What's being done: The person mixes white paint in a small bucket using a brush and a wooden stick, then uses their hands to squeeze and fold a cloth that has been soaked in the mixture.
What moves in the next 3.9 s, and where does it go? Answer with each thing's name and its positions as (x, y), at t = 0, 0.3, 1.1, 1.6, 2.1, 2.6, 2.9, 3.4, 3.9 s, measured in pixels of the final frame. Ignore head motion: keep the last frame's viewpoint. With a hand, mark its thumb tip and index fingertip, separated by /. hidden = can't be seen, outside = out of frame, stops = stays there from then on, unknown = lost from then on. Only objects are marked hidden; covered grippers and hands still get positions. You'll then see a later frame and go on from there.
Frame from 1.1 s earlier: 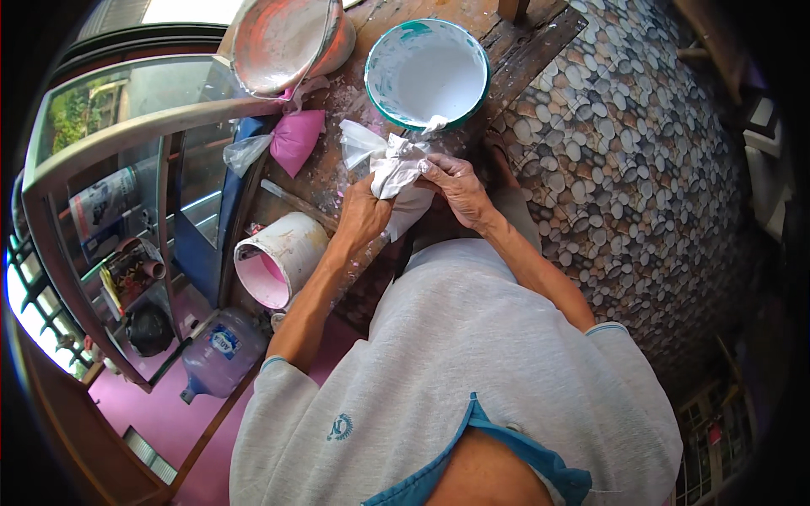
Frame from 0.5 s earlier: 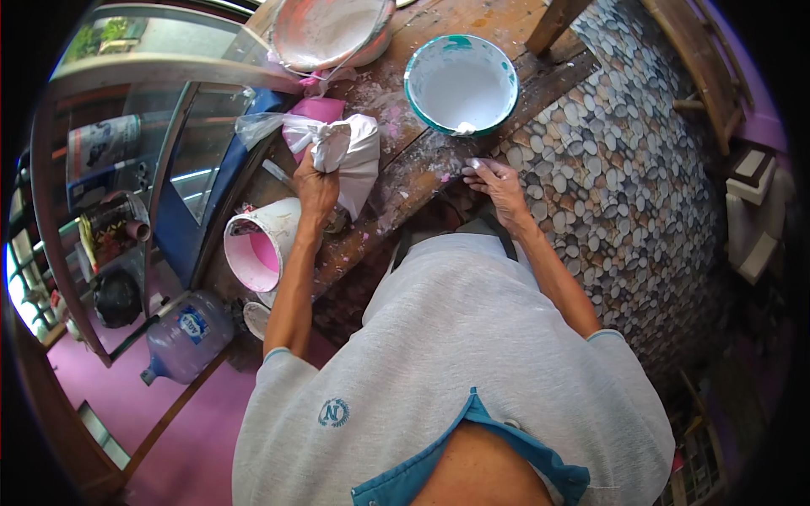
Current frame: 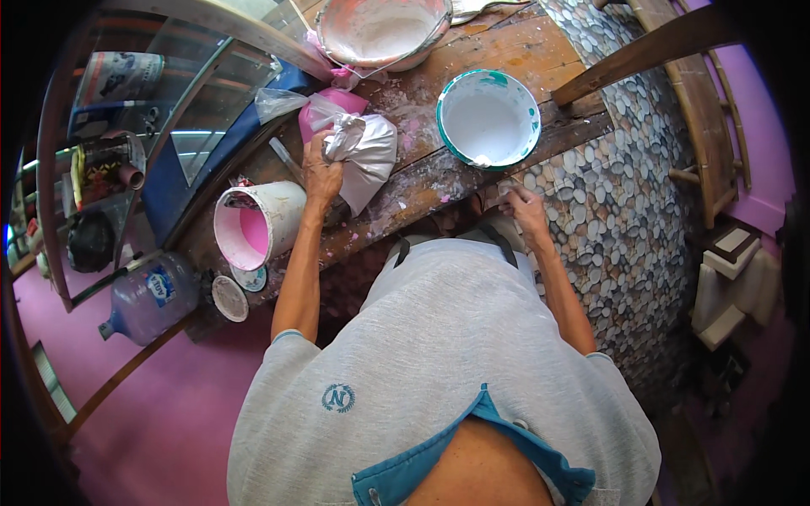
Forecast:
white-coated paintbrush: (478, 6) (478, 6) (478, 6) (478, 6) (471, 6) (468, 6) (464, 3) (519, 44) (509, 181)
left hand: (339, 150)/(329, 134) (341, 161)/(332, 142) (343, 162)/(323, 162) (325, 179)/(309, 183) (432, 318)/(425, 319) (479, 337)/(474, 339) (484, 338)/(477, 340) (436, 302)/(428, 302) (425, 292)/(419, 292)
right hand: (505, 191)/(499, 191) (418, 184)/(419, 199) (388, 160)/(398, 159) (540, 107)/(540, 99) (494, 19)/(494, 15) (488, 0)/outside (483, 9)/outside (544, 62)/(545, 50) (553, 163)/(538, 145)

